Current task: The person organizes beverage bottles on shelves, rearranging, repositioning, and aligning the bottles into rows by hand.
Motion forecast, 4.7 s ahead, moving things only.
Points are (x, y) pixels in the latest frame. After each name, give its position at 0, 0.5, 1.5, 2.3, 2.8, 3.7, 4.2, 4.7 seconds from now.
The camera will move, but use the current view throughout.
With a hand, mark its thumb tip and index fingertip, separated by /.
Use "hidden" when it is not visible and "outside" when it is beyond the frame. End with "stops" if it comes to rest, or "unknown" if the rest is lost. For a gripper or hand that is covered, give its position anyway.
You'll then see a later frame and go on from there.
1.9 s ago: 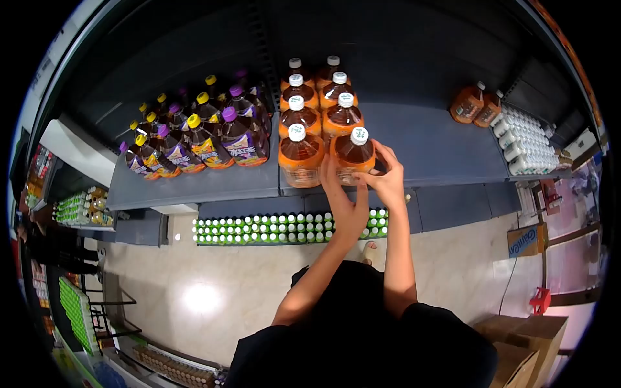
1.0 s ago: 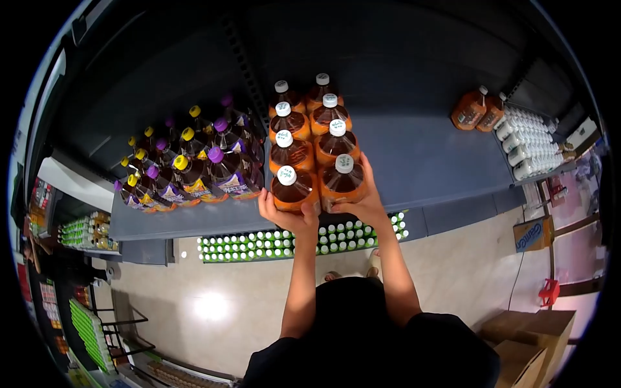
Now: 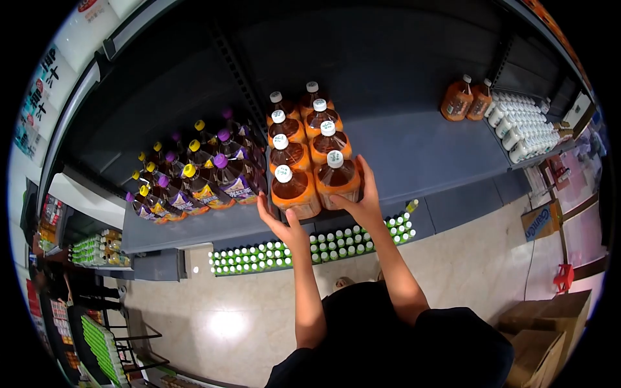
large orange-label tea bottle with white cap: (294, 192) (294, 191) (294, 192) (295, 194) (323, 199) (384, 160) (399, 148) (398, 147)
large orange-label tea bottle with white cap: (338, 180) (337, 179) (338, 179) (338, 181) (369, 185) (422, 150) (429, 139) (429, 137)
left hand: (288, 206)/(259, 195) (264, 192)/(254, 168) (263, 191)/(268, 169) (262, 201)/(277, 189) (293, 206)/(303, 192) (364, 161)/(365, 152) (382, 146)/(380, 140) (380, 144)/(377, 138)
right hand: (330, 197)/(359, 157) (329, 188)/(352, 141) (339, 183)/(358, 138) (362, 159)/(351, 163) (393, 162)/(381, 167) (442, 129)/(430, 136) (446, 120)/(437, 125) (450, 121)/(438, 122)

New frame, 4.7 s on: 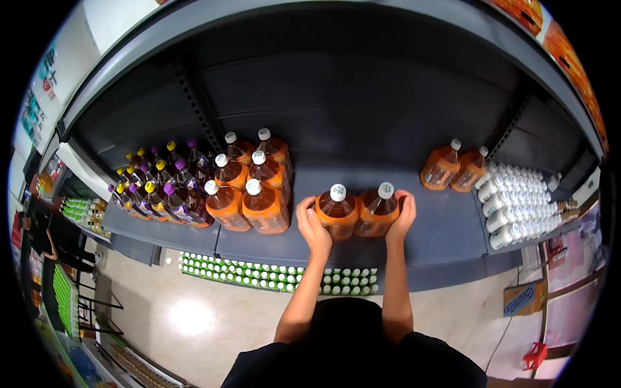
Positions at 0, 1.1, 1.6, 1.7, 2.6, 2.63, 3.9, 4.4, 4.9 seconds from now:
large orange-label tea bottle with white cap: (337, 213) (337, 213) (337, 213) (337, 213) (337, 213) (337, 213) (337, 213) (335, 212) (332, 226)
large orange-label tea bottle with white cap: (227, 207) (223, 203) (225, 209) (224, 212) (216, 229) stops
large orange-label tea bottle with white cap: (264, 207) (264, 206) (265, 210) (264, 212) (257, 229) stops
left hand: (307, 210)/(313, 201) (236, 213)/(205, 199) (244, 218)/(213, 201) (243, 223)/(212, 206) (236, 240)/(203, 221) (236, 240)/(202, 222) (327, 240)/(301, 209) (346, 231)/(315, 193) (338, 245)/(313, 207)
right hand: (410, 196)/(397, 193) (251, 222)/(281, 192) (249, 224)/(281, 196) (248, 228)/(280, 200) (242, 247)/(276, 217) (242, 247)/(276, 217) (381, 221)/(406, 211) (365, 227)/(394, 197) (364, 243)/(387, 208)

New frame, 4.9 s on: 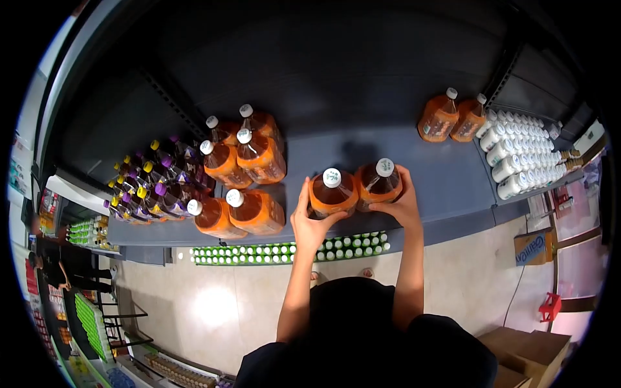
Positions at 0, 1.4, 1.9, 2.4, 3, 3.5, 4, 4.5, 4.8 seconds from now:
large orange-label tea bottle with white cap: (333, 194) (346, 166) (346, 168) (346, 168) (346, 171) (343, 187) (312, 210) (292, 215) (290, 210)
large orange-label tea bottle with white cap: (378, 184) (391, 162) stops
left hand: (343, 214)/(309, 177) (355, 184)/(325, 153) (350, 188)/(321, 164) (262, 224)/(249, 220) (335, 193)/(325, 173) (335, 208)/(322, 188) (309, 225)/(286, 210) (288, 235)/(271, 223) (296, 227)/(288, 223)
right hand: (369, 207)/(388, 167) (379, 182)/(401, 148) (387, 176)/(419, 147) (346, 184)/(360, 164) (348, 189)/(361, 154) (347, 204)/(355, 172) (318, 222)/(326, 187) (297, 228)/(303, 192) (299, 221)/(299, 185)

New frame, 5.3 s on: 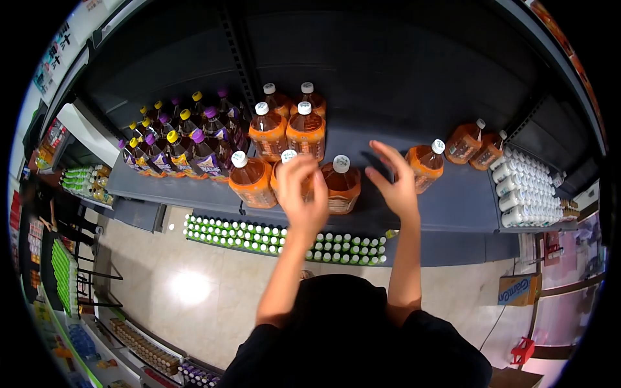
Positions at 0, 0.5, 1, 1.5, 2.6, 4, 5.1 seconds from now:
large orange-label tea bottle with white cap: (306, 131) (309, 134) (323, 129) (387, 152) (386, 191) stops
left hand: (319, 169)/(315, 161) (311, 122)/(307, 105) (325, 112)/(322, 97) (394, 137)/(387, 120) (398, 177)/(394, 160) (270, 119)/(263, 108) (265, 137)/(268, 99)
right hand: (366, 171)/(373, 143) (315, 145)/(317, 111) (330, 142)/(334, 107) (397, 170)/(402, 129) (395, 204)/(403, 172) (287, 129)/(287, 108) (286, 137)/(282, 102)

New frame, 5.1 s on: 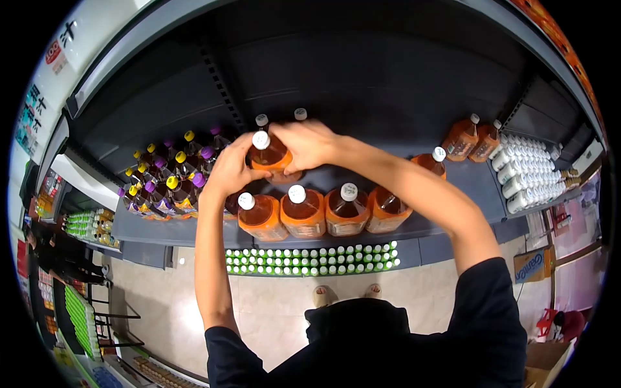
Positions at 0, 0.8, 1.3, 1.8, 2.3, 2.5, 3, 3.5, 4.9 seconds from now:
large orange-label tea bottle with white cap: (429, 167) (429, 167) (429, 167) (429, 167) (429, 167) (429, 167) (433, 169) (465, 185) (453, 205)
large orange-label tea bottle with white cap: (271, 158) (466, 219) (443, 208) (430, 203) (425, 204) stops
left hand: (268, 174)/(264, 135) (461, 239)/(484, 200) (446, 223)/(453, 187) (441, 196)/(437, 175) (433, 193)/(432, 183) (437, 185)/(435, 171) (442, 162)/(444, 148) (481, 172)/(481, 160) (488, 265)/(491, 255)
right hand: (289, 171)/(279, 135) (472, 244)/(494, 205) (454, 226)/(458, 186) (440, 220)/(442, 183) (440, 216)/(446, 189) (448, 199)/(453, 178) (438, 187)/(442, 158) (470, 193)/(477, 167) (449, 223)/(459, 199)

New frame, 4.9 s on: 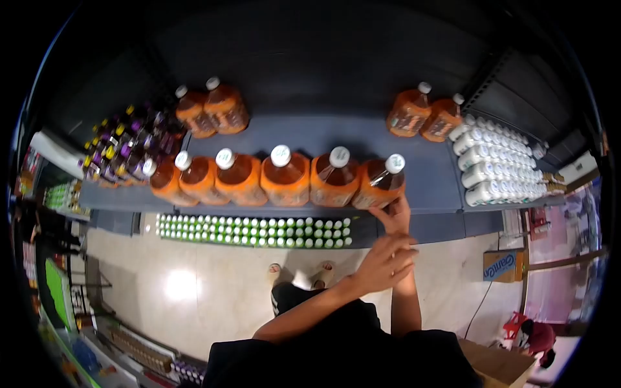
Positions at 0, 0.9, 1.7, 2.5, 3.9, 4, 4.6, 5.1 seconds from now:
large orange-label tea bottle with white cap: (408, 112) (408, 112) (408, 112) (408, 112) (412, 105) (412, 105) (443, 159) (434, 207)
left hand: (412, 264)/(415, 253) (386, 384)/(365, 380) (416, 380)/(400, 374) (477, 298)/(479, 294) (435, 114)/(405, 93) (434, 116)/(406, 94) (473, 174)/(464, 147) (469, 222)/(458, 203)
right hand: (373, 204)/(391, 177) (299, 350)/(294, 344) (338, 335)/(335, 329) (428, 263)/(427, 256) (434, 125)/(432, 114) (435, 129)/(432, 116) (443, 169)/(455, 152) (446, 214)/(453, 193)

